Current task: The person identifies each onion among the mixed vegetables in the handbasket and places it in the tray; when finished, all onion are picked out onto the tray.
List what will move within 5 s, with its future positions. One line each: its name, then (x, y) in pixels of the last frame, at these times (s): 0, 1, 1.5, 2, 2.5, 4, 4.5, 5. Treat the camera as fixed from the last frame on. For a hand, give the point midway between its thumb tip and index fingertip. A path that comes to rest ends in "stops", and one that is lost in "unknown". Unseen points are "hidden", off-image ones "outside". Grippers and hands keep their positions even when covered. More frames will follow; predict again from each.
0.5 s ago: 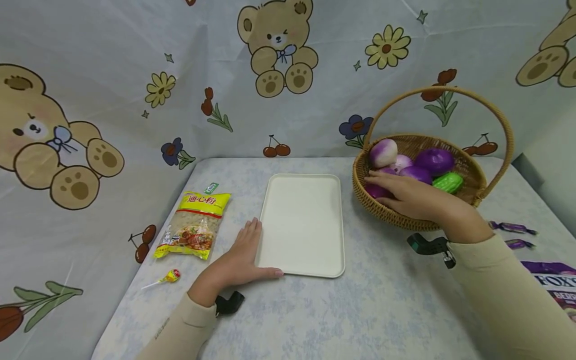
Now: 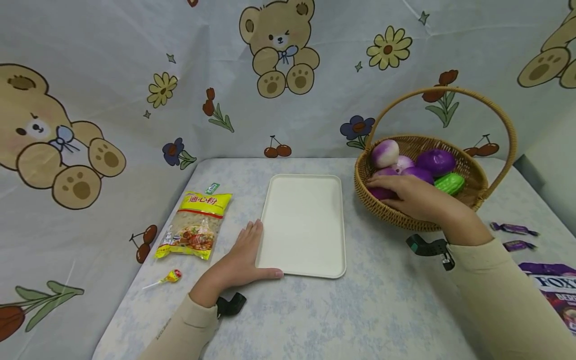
magenta onion: (382, 190) (389, 181) (334, 229) (327, 255) stops
right hand: (379, 196) (391, 179) (337, 226) (325, 249) (328, 248) (410, 145) (414, 150) (409, 161)

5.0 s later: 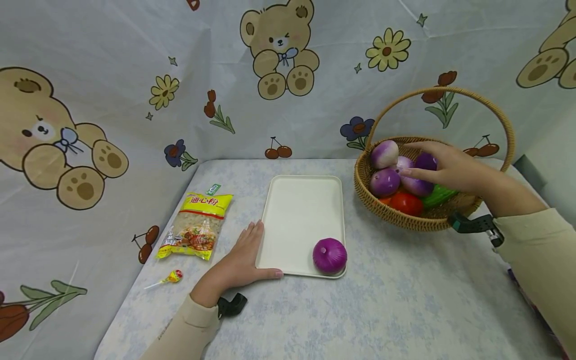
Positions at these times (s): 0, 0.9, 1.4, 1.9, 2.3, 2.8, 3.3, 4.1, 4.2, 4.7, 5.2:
violet onion with a pale side: (417, 182) (415, 180) (414, 180) (415, 179) (414, 174) (399, 168) (368, 172) (329, 206) (328, 210) (327, 217) (319, 225)
right hand: (409, 161) (408, 179) (410, 181) (411, 179) (410, 174) (395, 170) (363, 176) (325, 212) (324, 216) (323, 224) (319, 228)

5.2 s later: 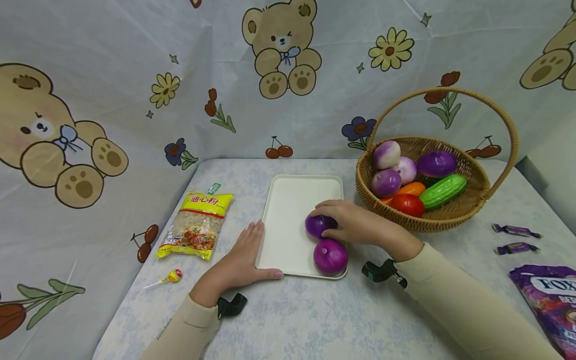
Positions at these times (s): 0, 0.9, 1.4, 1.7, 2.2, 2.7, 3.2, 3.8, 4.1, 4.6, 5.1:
white and purple onion: (386, 155) (386, 155) (386, 155) (386, 155) (386, 155) (386, 155) (388, 154) (384, 154) (386, 150) (382, 149) (352, 158)
right hand: (320, 228) (324, 212) (346, 180) (365, 160) (385, 140) (387, 140) (381, 146) (382, 150) (384, 147) (378, 146) (348, 158)

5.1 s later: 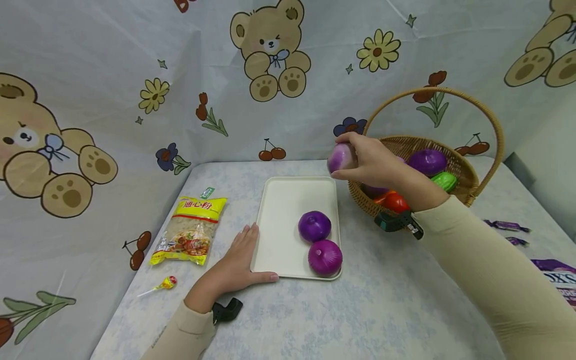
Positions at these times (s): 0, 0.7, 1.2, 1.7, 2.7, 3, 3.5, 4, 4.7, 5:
white and purple onion: (341, 159) (314, 189) (319, 194) (318, 195) (313, 196) stops
right hand: (339, 159) (311, 188) (317, 193) (317, 193) (315, 193) (315, 183) (350, 160) (379, 148) (377, 160) (376, 172)

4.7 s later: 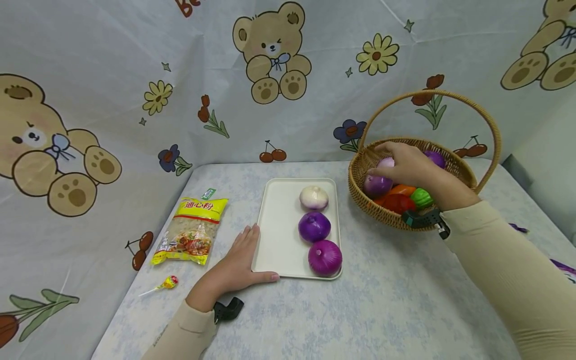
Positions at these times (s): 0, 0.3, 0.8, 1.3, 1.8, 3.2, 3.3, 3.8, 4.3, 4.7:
light purple onion: (378, 184) (377, 183) (377, 182) (377, 182) (378, 171) (293, 216) (290, 224) (281, 248) stops
right hand: (376, 161) (376, 173) (375, 180) (378, 180) (380, 168) (293, 216) (290, 223) (280, 248) stops

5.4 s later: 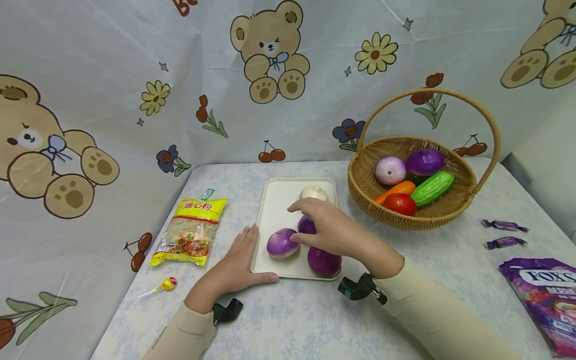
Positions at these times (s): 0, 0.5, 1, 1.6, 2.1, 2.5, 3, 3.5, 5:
dark purple onion: (425, 163) (425, 163) (425, 163) (425, 163) (419, 164) (418, 162) (415, 163) (419, 162) (350, 171)
right hand: (294, 227) (326, 186) (373, 151) (409, 142) (407, 150) (410, 155) (420, 159) (421, 159) (347, 168)

